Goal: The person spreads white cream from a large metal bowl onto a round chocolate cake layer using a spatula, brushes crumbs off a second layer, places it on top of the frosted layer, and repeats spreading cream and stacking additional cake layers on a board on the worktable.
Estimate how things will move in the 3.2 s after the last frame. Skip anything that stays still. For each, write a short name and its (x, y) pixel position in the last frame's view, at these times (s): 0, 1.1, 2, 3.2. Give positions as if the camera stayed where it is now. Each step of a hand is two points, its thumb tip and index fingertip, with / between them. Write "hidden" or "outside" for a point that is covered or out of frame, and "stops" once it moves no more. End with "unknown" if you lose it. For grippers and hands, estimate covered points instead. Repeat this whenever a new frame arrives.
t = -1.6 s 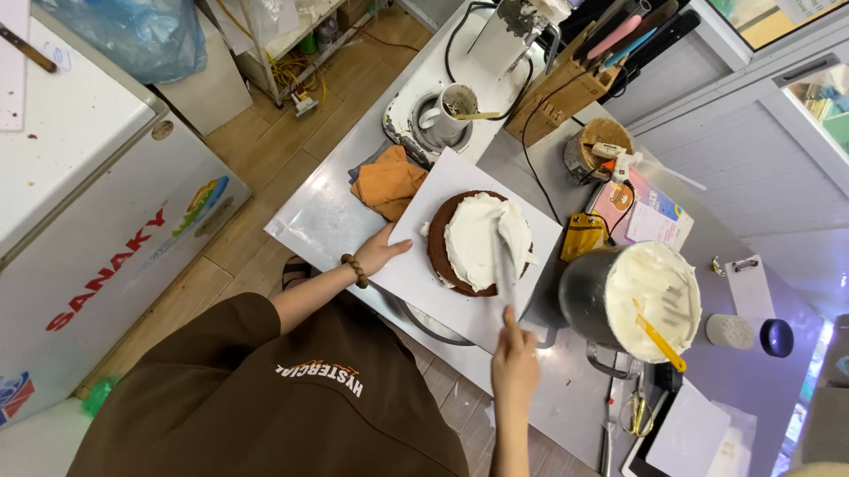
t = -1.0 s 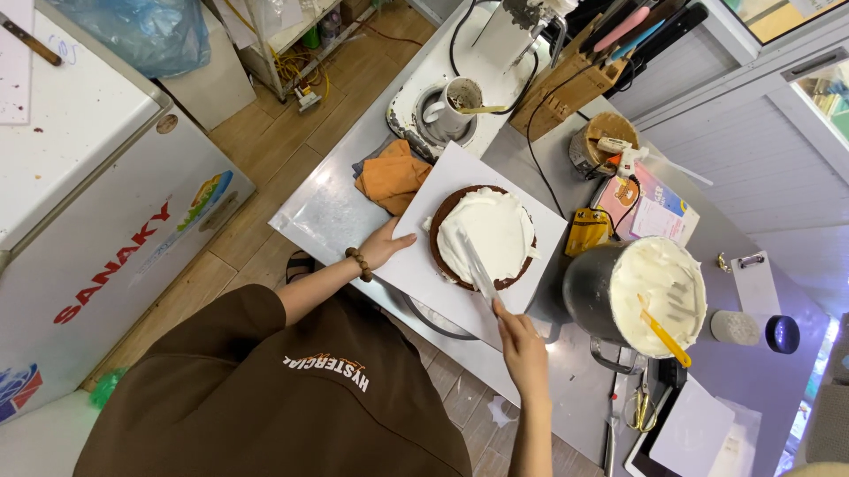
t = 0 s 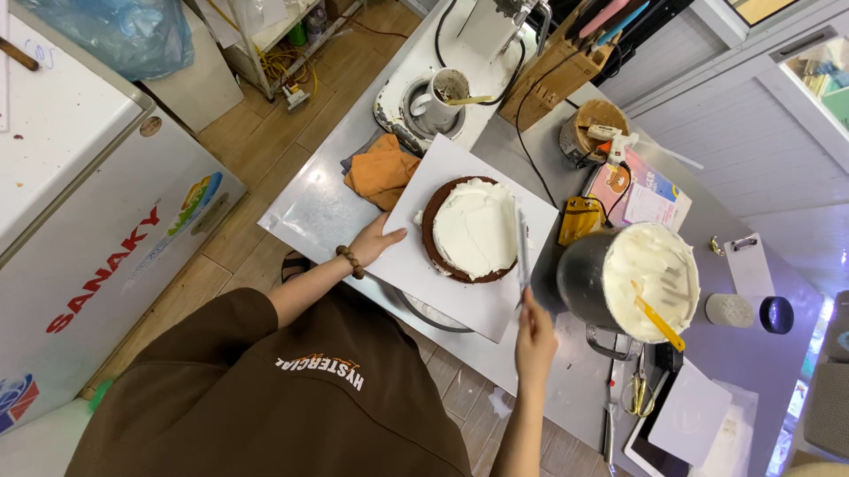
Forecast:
metal icing spatula with pink handle: (523, 262) (474, 292) (654, 427) (491, 299)
right hand: (524, 312)/(528, 295) (488, 342)/(492, 325) outside/(664, 452) (503, 356)/(503, 331)

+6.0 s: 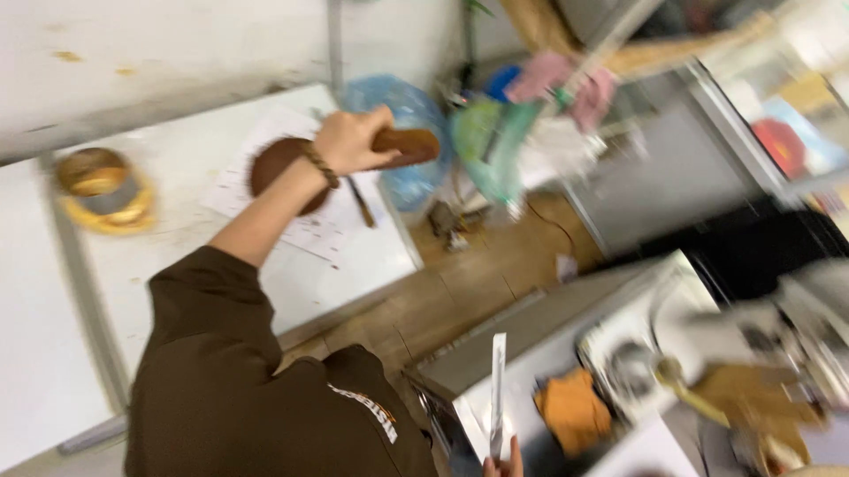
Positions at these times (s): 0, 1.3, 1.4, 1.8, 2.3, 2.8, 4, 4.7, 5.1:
metal icing spatula with pink handle: (497, 404) outside outside outside outside outside outside outside outside
square white cake board: (646, 454) outside outside outside outside outside outside outside outside
round chocolate cake layer: (402, 146) outside outside outside outside outside outside stops
left hand: (397, 154)/(387, 124) outside outside outside outside outside (574, 470)/(559, 455) (578, 476)/(565, 462) outside/(564, 466)
right hand: (496, 462)/(523, 446) outside outside outside outside outside outside outside outside

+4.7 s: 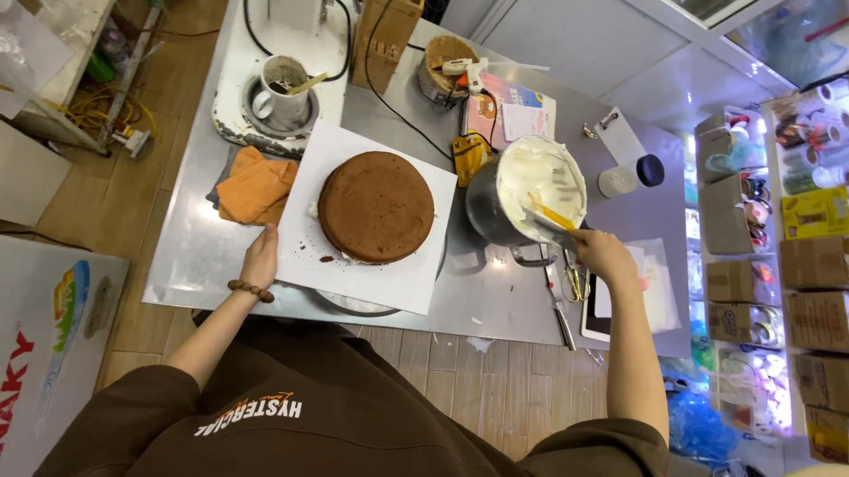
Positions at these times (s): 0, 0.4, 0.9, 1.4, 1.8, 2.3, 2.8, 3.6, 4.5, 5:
metal icing spatula with pink handle: (558, 231) (541, 227) (579, 230) (579, 245) (530, 231) (416, 228) (568, 193) (548, 220) (426, 230) (418, 215)
right hand: (579, 244)/(570, 235) (552, 233)/(544, 226) (597, 250)/(591, 230) (598, 252)/(587, 241) (538, 242)/(533, 231) (451, 285)/(433, 254) (566, 245)/(570, 215) (557, 226)/(552, 212) (454, 274)/(446, 249) (448, 264)/(437, 245)

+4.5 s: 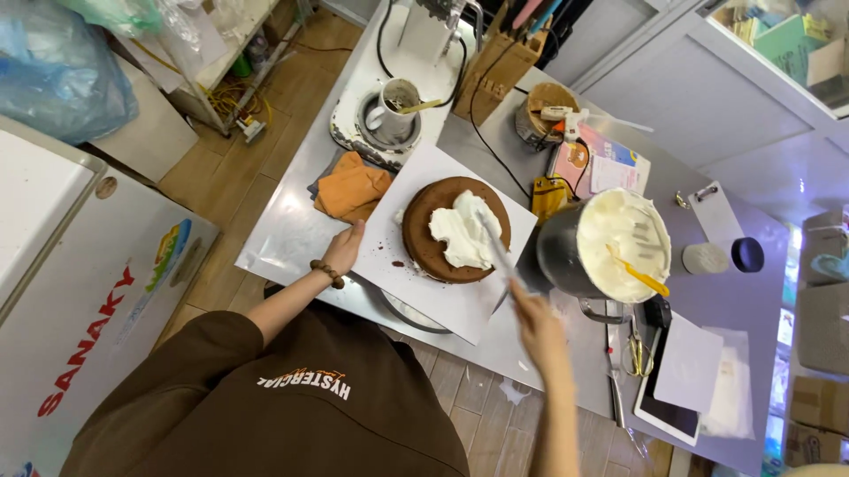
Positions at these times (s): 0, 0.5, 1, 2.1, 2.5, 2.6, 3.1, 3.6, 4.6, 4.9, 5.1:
metal icing spatula with pink handle: (501, 257) (497, 241) (482, 243) (511, 254) (489, 253) (514, 245) (458, 256) (514, 259) (454, 284) (496, 290) (494, 298)
round chocolate cake layer: (456, 229) (456, 229) (456, 229) (456, 229) (456, 229) (456, 229) (456, 229) (450, 221) (442, 232) (444, 245) (457, 253)
round metal cake turntable: (415, 314) (415, 314) (415, 314) (415, 314) (415, 314) (415, 314) (415, 314) (440, 312) (384, 293) (506, 238) (492, 193)
left hand: (361, 219)/(367, 234) (361, 222)/(367, 238) (359, 222)/(366, 234) (357, 224)/(366, 236) (359, 220)/(364, 240) (359, 221)/(366, 237) (357, 223)/(366, 231) (363, 252)/(369, 257) (295, 208)/(354, 226) (329, 237)/(384, 265) (317, 212)/(376, 231)
right hand: (519, 307)/(517, 279) (516, 296)/(509, 274) (504, 279)/(498, 255) (511, 299)/(515, 279) (508, 293)/(509, 273) (514, 294)/(513, 272) (495, 300)/(495, 280) (513, 313)/(515, 293) (487, 328)/(487, 307) (512, 344)/(519, 321) (506, 355)/(513, 333)

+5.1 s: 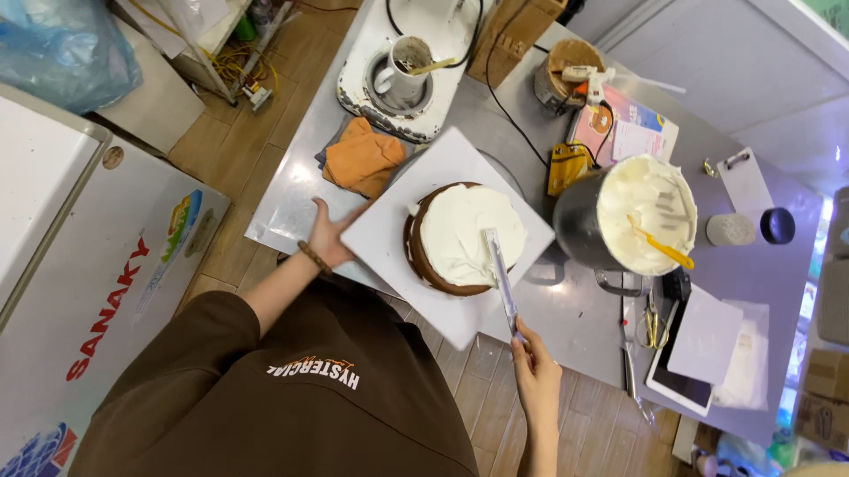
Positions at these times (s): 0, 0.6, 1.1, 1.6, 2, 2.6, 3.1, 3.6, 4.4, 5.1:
metal icing spatula with pink handle: (503, 285) (496, 255) (470, 278) (492, 291) (533, 255) (654, 250) (611, 335) (623, 256) (638, 323) (671, 259)
square white cake board: (448, 237) (460, 226) (441, 233) (462, 240) (461, 230) (462, 233) (454, 222) (449, 227) (465, 225) (446, 222)
round chocolate cake layer: (464, 237) (478, 214) (452, 231) (487, 237) (483, 228) (484, 226) (479, 218) (470, 220) (456, 218) (456, 218)
round metal cake turntable: (501, 175) (385, 241) (524, 233) (402, 262) (385, 225) (389, 262) (406, 286) (421, 304) (414, 302) (414, 302)
left hand: (319, 196)/(381, 214) (328, 206)/(388, 231) (310, 181)/(377, 199) (322, 190)/(390, 207) (310, 196)/(376, 214) (325, 198)/(382, 217) (320, 189)/(383, 206) (313, 200)/(374, 213) (326, 221)/(359, 240) (344, 235)/(361, 235)
right hand: (515, 343)/(522, 320) (506, 307)/(512, 288) (484, 338)/(493, 315) (496, 349)/(507, 328) (527, 312)/(537, 292) (619, 282)/(640, 264) (570, 379)/(598, 363) (600, 285)/(635, 277) (640, 377)/(651, 358) (707, 267)/(685, 253)

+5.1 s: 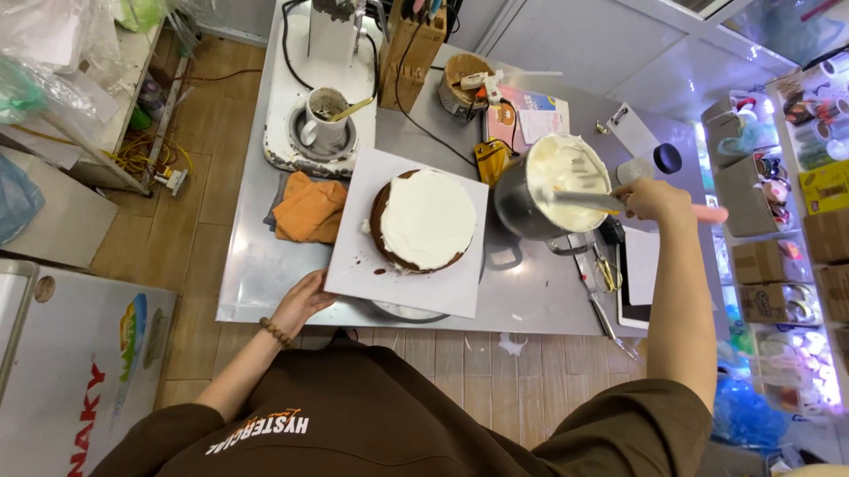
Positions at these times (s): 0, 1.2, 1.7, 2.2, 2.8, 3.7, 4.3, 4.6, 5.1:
metal icing spatula with pink handle: (604, 203) (497, 259) (476, 266) (462, 275) (431, 306) (439, 285) (566, 216) (547, 284) (500, 350)
square white cake board: (409, 232) (413, 236) (407, 236) (401, 240) (415, 259) (422, 259) (415, 252) (423, 244) (406, 227)
round chocolate cake layer: (424, 220) (424, 220) (405, 219) (398, 233) (419, 255) (431, 252) (421, 235) (428, 229) (406, 216)
round metal cake turntable: (407, 311) (411, 314) (423, 307) (349, 299) (369, 201) (348, 273) (338, 264) (348, 272) (363, 299)
left hand: (316, 275)/(330, 271) (305, 259)/(334, 261) (308, 258)/(340, 263) (261, 227)/(317, 234) (278, 223)/(336, 236) (299, 241)/(354, 262) (287, 253)/(347, 276) (289, 251)/(346, 267) (295, 252)/(351, 275)
right hand: (632, 200)/(612, 195) (524, 313)/(516, 288) (480, 323)/(482, 300) (460, 330)/(464, 309) (433, 369)/(440, 350) (435, 336)/(442, 317) (548, 247)/(560, 232) (529, 328)/(540, 310) (468, 381)/(488, 367)

